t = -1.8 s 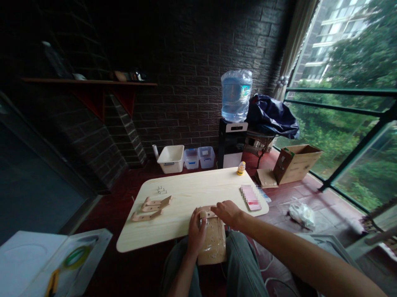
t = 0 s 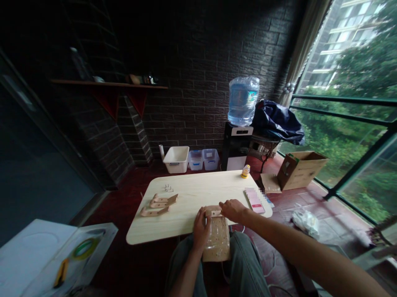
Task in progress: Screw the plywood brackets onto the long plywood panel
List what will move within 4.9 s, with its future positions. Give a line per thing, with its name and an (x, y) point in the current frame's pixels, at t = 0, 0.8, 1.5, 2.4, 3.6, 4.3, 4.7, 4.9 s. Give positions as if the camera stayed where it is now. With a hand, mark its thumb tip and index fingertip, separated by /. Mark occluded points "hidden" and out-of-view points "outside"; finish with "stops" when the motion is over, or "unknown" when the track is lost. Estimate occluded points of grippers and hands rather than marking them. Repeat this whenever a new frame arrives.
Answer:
yellow and black screwdriver: hidden (239, 214) (231, 216) (226, 211) (221, 209) (214, 213) (216, 213) hidden
long plywood panel: (217, 238) (218, 235) (218, 229) (217, 231) (215, 234) stops
right hand: (222, 213)/(223, 208) (243, 216)/(237, 214) (231, 218)/(228, 214) (229, 214)/(224, 213) (221, 210)/(221, 209) (219, 218)/(217, 219) (219, 220)/(218, 220) (217, 214)/(214, 215)

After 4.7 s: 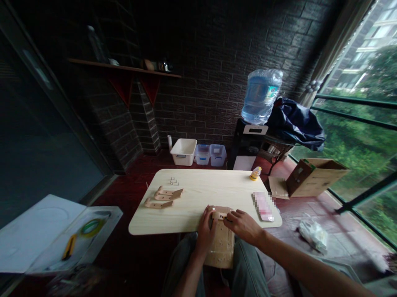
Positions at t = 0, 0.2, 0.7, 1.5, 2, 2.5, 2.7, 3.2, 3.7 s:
right hand: (228, 227)/(226, 226) (226, 221)/(223, 221) (229, 219)/(225, 220) (242, 224)/(234, 220) (237, 225)/(233, 221) (234, 215)/(233, 218) (233, 216)/(233, 216) stops

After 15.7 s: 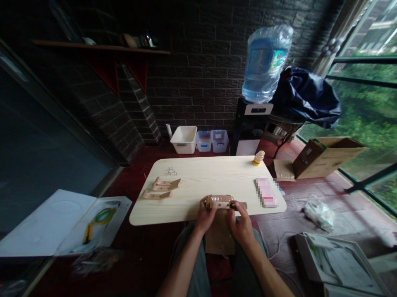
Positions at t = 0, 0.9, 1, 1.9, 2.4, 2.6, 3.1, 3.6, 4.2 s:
yellow and black screwdriver: (233, 206) (232, 207) (233, 207) (228, 208) (224, 210) (221, 208) (224, 216) (224, 210) hidden
plywood bracket: (225, 205) (225, 204) (224, 206) (223, 206) (222, 207) (221, 206) (224, 207) (223, 205) (216, 206)
right hand: (232, 213)/(234, 203) (233, 214)/(232, 204) (233, 213)/(234, 204) (230, 216)/(232, 204) (227, 218)/(220, 208) (226, 217)/(219, 207) (228, 225)/(220, 221) (229, 221)/(222, 210) (226, 211)/(219, 207)

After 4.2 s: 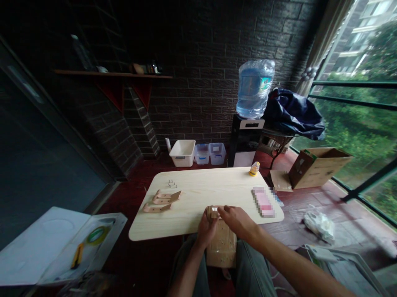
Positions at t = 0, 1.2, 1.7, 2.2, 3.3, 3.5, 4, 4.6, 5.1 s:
plywood bracket: (216, 214) (224, 218) (224, 217) (224, 217) (223, 217) (223, 218) (221, 215) stops
right hand: (226, 218)/(220, 215) (235, 222)/(234, 218) (238, 228)/(231, 223) (234, 223)/(232, 215) (231, 222)/(228, 214) (231, 221)/(226, 215) (229, 218)/(226, 216) (231, 210)/(229, 209) (233, 215)/(227, 210)

